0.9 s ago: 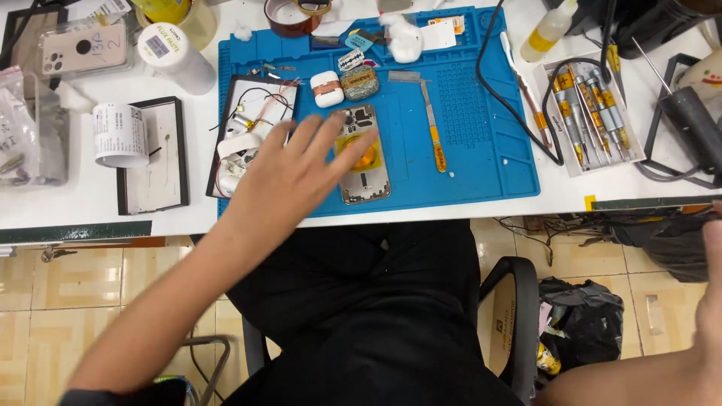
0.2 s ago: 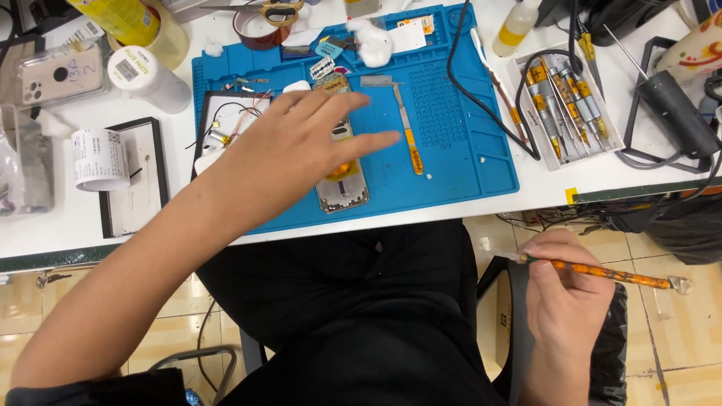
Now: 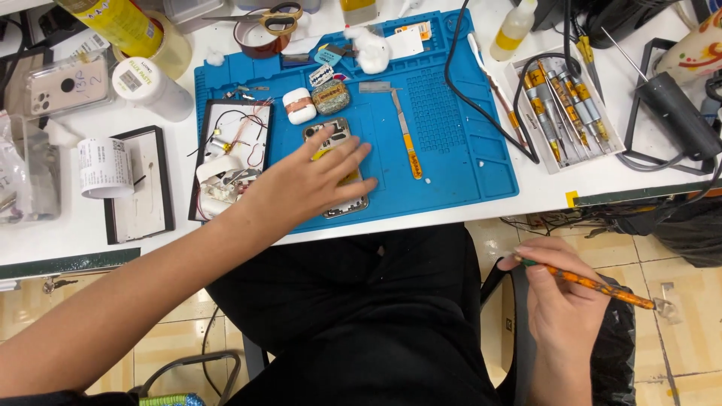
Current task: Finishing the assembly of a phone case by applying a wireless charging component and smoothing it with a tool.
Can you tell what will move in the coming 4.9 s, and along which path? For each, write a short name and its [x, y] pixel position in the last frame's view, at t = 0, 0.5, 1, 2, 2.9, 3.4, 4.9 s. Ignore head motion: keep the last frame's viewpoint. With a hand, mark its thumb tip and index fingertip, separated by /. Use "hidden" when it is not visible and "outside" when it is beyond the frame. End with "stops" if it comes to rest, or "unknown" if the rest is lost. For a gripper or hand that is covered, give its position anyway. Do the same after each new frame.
orange-handled blade tool: [587, 283] [447, 249] [370, 204] [365, 202] [621, 128] hidden hidden
black smartphone: hidden hidden hidden hidden outside outside [351, 127]
left hand: [306, 189]/[373, 176] [335, 163]/[381, 146] [327, 206]/[329, 196] [332, 216]/[339, 202] [352, 300]/[346, 285] [388, 252]/[395, 234] [281, 179]/[326, 121]
right hand: [528, 261]/[524, 254] [398, 230]/[396, 220] [347, 200]/[341, 189] [352, 201]/[340, 196] [627, 111]/[592, 88] outside [305, 227]/[356, 165]

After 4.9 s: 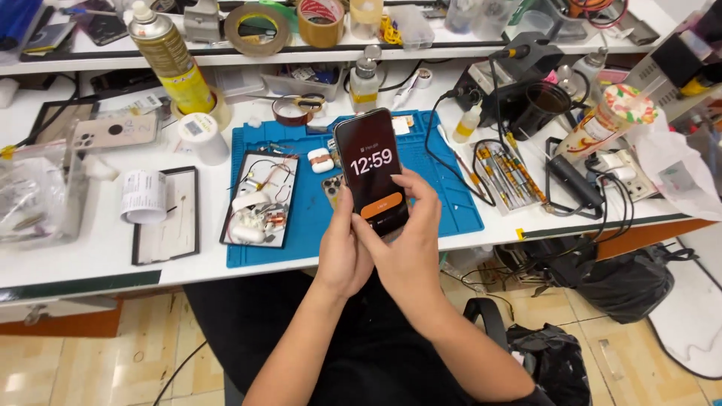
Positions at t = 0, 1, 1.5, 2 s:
left hand: [350, 184]/[371, 157] [327, 188]/[366, 157] [375, 245]/[402, 211] [296, 269]/[302, 222]
right hand: [362, 218]/[401, 175] [364, 223]/[413, 153] unknown

